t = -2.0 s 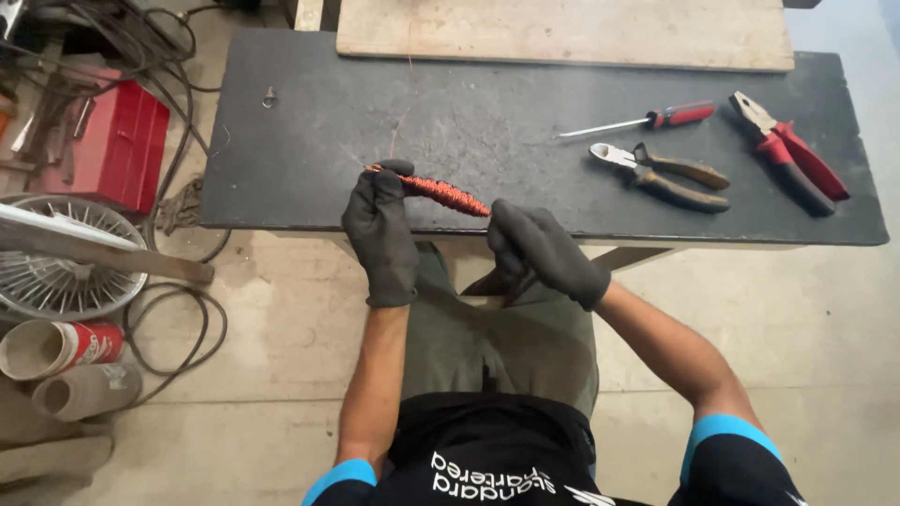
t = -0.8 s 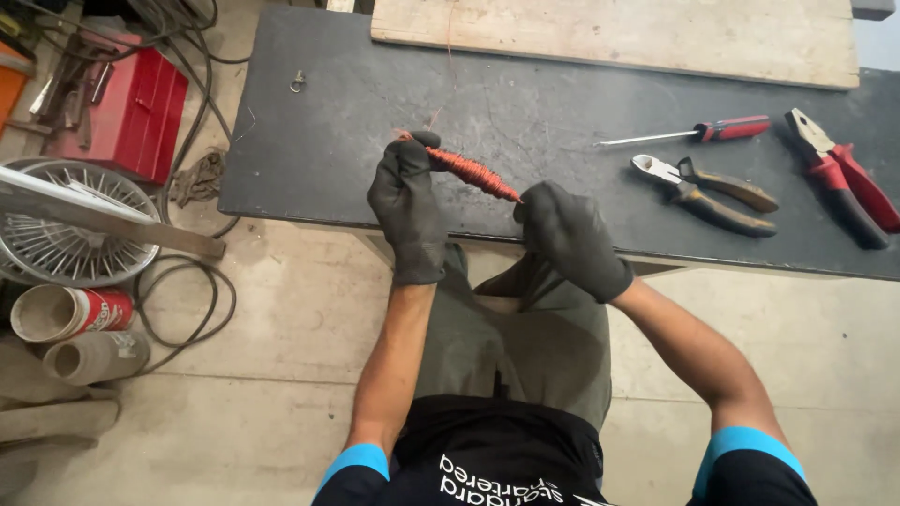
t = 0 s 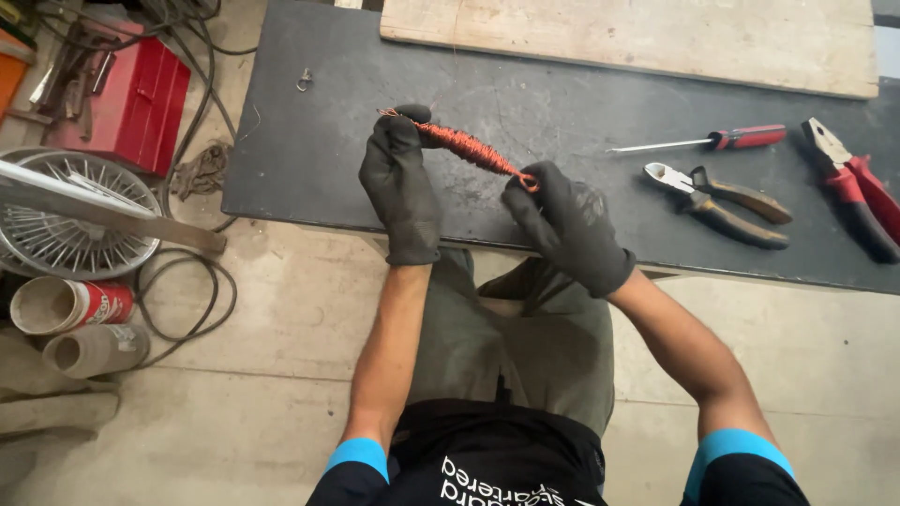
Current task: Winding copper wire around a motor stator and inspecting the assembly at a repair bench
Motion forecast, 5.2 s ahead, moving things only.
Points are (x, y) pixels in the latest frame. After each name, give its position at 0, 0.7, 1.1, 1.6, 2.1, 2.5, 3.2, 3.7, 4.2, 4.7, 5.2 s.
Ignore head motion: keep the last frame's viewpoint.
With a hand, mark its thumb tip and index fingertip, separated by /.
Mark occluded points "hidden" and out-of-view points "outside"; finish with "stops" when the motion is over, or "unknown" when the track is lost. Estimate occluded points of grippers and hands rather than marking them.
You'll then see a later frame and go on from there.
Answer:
wound copper wire bundle: (468, 148) (456, 145) (456, 139) (459, 125) (528, 148) (615, 122) (691, 162) (858, 303) (821, 356) (693, 331) (553, 223)
metal motor stator: hidden hidden hidden hidden hidden hidden outside (465, 119) (503, 191) (503, 194) (496, 191)
left hand: (394, 111)/(417, 115) (394, 107)/(413, 106) (395, 101)/(413, 101) (405, 97)/(425, 101) (497, 109)/(506, 119) (515, 33)/outside outside (482, 102)/(464, 84) (533, 189)/(502, 159) (472, 150)/(466, 128) (469, 210)/(474, 160)
right hand: (511, 193)/(514, 185) (522, 167)/(521, 169) (498, 181)/(505, 169) (502, 162)/(514, 157) (513, 177)/(528, 113) (603, 135)/(594, 88) (670, 142)/(673, 185) (875, 300)/(855, 307) (780, 318)/(798, 322) (653, 297)/(668, 280) (525, 199)/(541, 162)

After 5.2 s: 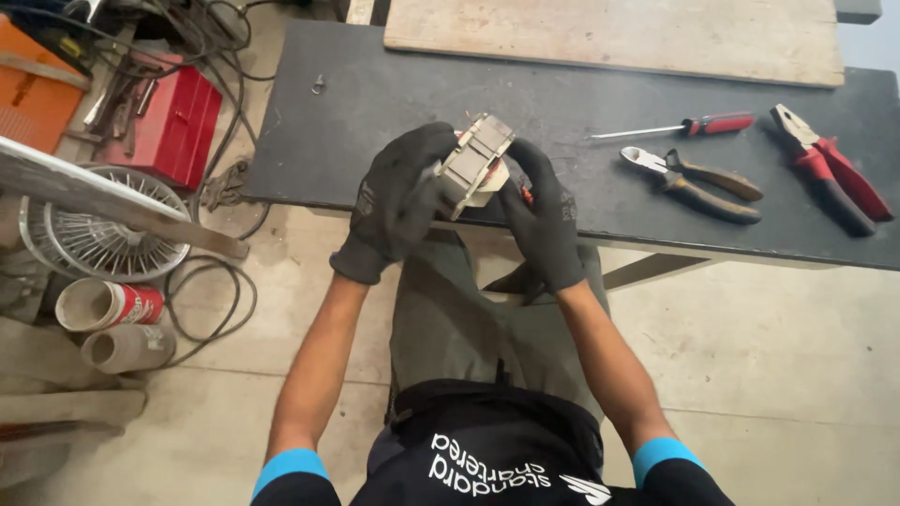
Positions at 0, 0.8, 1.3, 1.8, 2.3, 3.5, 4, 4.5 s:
wound copper wire bundle: (527, 195) (516, 190) (548, 206) (541, 190) (522, 188) (530, 194) (552, 195) (532, 186)
left hand: (447, 176)/(450, 134) (471, 197)/(437, 143) (468, 196)/(457, 186) (464, 189)/(441, 139) (469, 200)/(436, 148) (476, 193)/(470, 170) (464, 197)/(435, 112) (467, 199)/(439, 110)
right hand: (501, 175)/(514, 142) (489, 184)/(499, 175) (505, 191)/(519, 169) (493, 169)/(507, 156) (474, 174)/(481, 162) (489, 184)/(509, 158) (519, 178)/(522, 164) (494, 164)/(502, 149)

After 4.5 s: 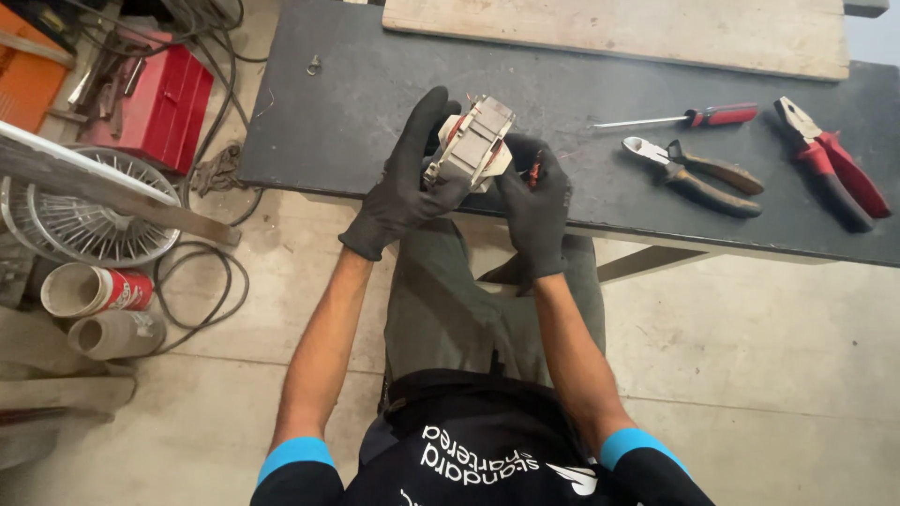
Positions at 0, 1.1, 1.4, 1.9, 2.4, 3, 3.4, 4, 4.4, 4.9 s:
wound copper wire bundle: (534, 174) (506, 233) (511, 235) (515, 199) (510, 203) (498, 230) (498, 227) (492, 230) (486, 229) (636, 393)
left hand: (468, 186)/(442, 93) (439, 117)/(457, 116) (452, 136)/(462, 123) (462, 134)/(475, 121) (477, 100)/(471, 113) (459, 108)/(465, 114) (460, 95)/(462, 91) (473, 87)/(453, 111) (401, 64)/(390, 98) (470, 178)/(427, 121)
right hand: (496, 150)/(505, 135) (473, 186)/(466, 158) (475, 189)/(488, 184) (505, 157)/(503, 203) (491, 150)/(491, 184) (495, 143)/(493, 171) (493, 143)/(491, 170) (493, 143)/(499, 175) (493, 146)/(496, 177) (508, 185)/(497, 205)

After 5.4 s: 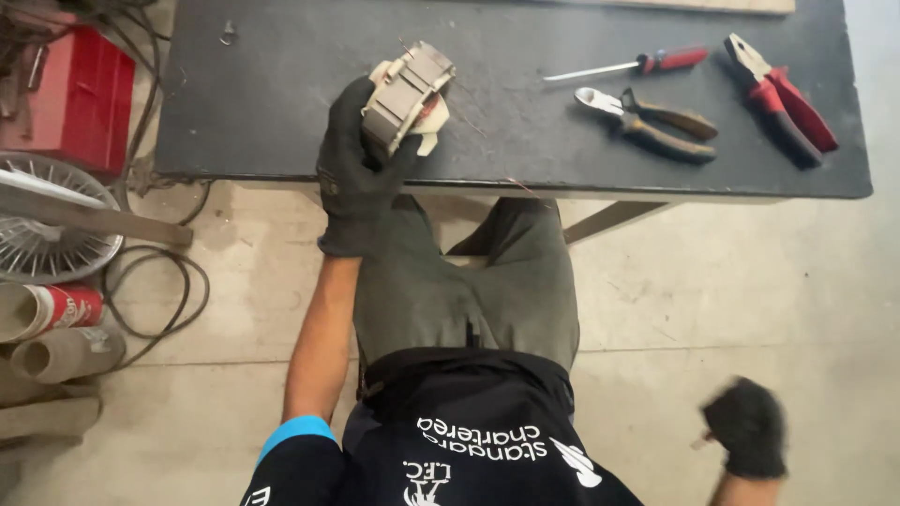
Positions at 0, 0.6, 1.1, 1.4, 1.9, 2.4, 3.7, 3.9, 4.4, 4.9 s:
wound copper wire bundle: (707, 437) (693, 320) (488, 150) (482, 137) (477, 128) (468, 204) (453, 184) (472, 139) (485, 132) (457, 128)
left hand: (412, 138)/(364, 87) (414, 139)/(359, 93) (404, 153)/(353, 87) (402, 158)/(336, 88) (402, 161)/(343, 78) (408, 157)/(353, 57) (425, 167)/(366, 52) (411, 154)/(349, 45) (413, 146)/(331, 58) (412, 143)/(357, 79)
right hand: (753, 396)/(741, 406) (661, 301)/(650, 291) (447, 128)/(450, 113) (436, 112)/(443, 104) (431, 102)/(440, 94) (389, 101)/(397, 102) (411, 121)/(417, 106) (429, 132)/(419, 118) (439, 119)/(440, 109) (405, 110)/(408, 86)

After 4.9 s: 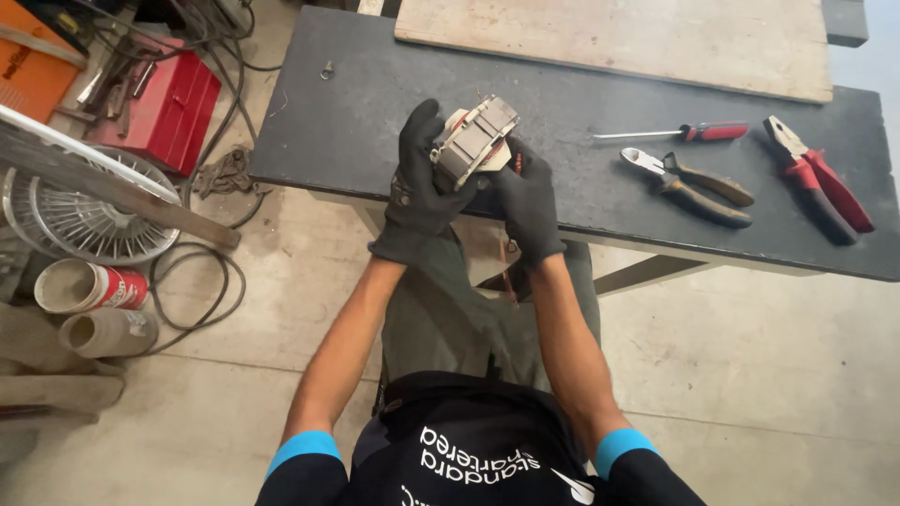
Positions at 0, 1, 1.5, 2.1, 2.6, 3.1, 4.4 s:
wound copper wire bundle: (519, 166) (532, 177) (522, 167) (521, 175) (516, 169) (514, 163) (507, 238)
left hand: (477, 175)/(440, 116) (467, 171)/(425, 96) (475, 172)/(443, 113) (482, 181)/(461, 115) (472, 176)/(428, 95) (481, 185)/(448, 118) (471, 180)/(435, 99)
right hand: (478, 146)/(481, 126) (494, 155)/(497, 148) (488, 145)/(487, 134) (494, 159)/(505, 149) (487, 145)/(494, 140) (478, 137)/(481, 124) (475, 158)/(470, 144)

